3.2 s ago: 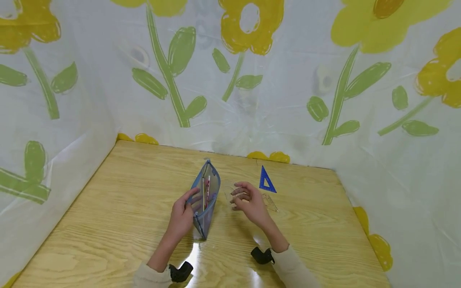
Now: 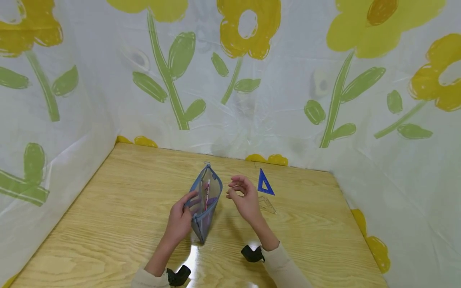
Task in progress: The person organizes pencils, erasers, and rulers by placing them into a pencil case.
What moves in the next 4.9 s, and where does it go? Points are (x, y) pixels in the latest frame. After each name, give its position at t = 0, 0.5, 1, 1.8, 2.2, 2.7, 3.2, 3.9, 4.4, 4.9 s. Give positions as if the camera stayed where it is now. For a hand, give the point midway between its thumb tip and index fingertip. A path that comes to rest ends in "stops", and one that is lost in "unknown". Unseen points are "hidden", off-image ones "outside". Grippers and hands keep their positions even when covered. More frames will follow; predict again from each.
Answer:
blue triangle ruler: (264, 184) (264, 184) (264, 184) (263, 181) (260, 181) (257, 180) (256, 178) (251, 182) (253, 188) (255, 191)
right hand: (228, 185) (246, 190) (263, 194) (264, 184) (262, 186) (261, 187) (257, 184) (253, 186) (254, 188) (257, 188)

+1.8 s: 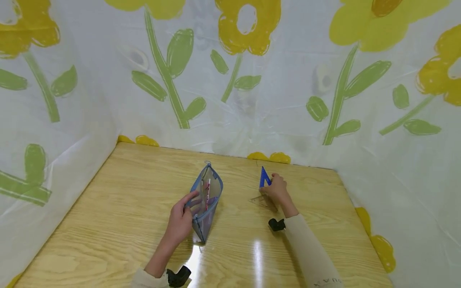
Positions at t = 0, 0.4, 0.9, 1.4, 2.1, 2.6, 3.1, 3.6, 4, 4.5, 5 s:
blue triangle ruler: (264, 180) (262, 179) (258, 179) (257, 177) (252, 181) (253, 187) (256, 190) (266, 185) (270, 187) (269, 186) (265, 183)
right hand: (266, 182) (264, 184) (263, 185) (258, 182) (255, 185) (256, 186) (259, 187) (269, 184) (273, 183) (272, 184) (267, 184)

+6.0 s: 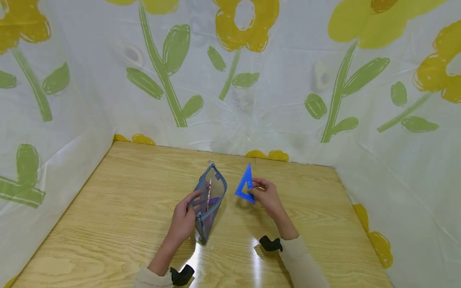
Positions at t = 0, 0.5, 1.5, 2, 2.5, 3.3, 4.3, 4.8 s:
blue triangle ruler: (246, 187) (229, 182) (212, 189) hidden hidden hidden hidden hidden
right hand: (248, 186) (231, 180) (212, 187) (206, 191) (213, 188) (244, 194) (268, 200) (266, 204)

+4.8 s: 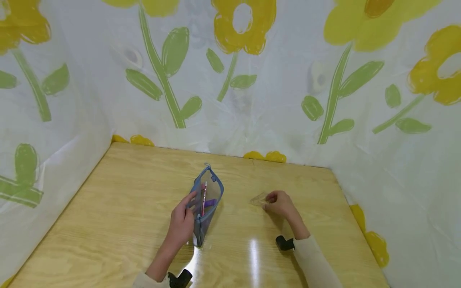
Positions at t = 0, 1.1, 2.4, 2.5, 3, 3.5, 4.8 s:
clear triangle ruler: (262, 200) (264, 205) (235, 183) (230, 180) (209, 185) (207, 189) hidden
right hand: (264, 204) (260, 199) (228, 180) (224, 177) (207, 183) (207, 186) (224, 187)

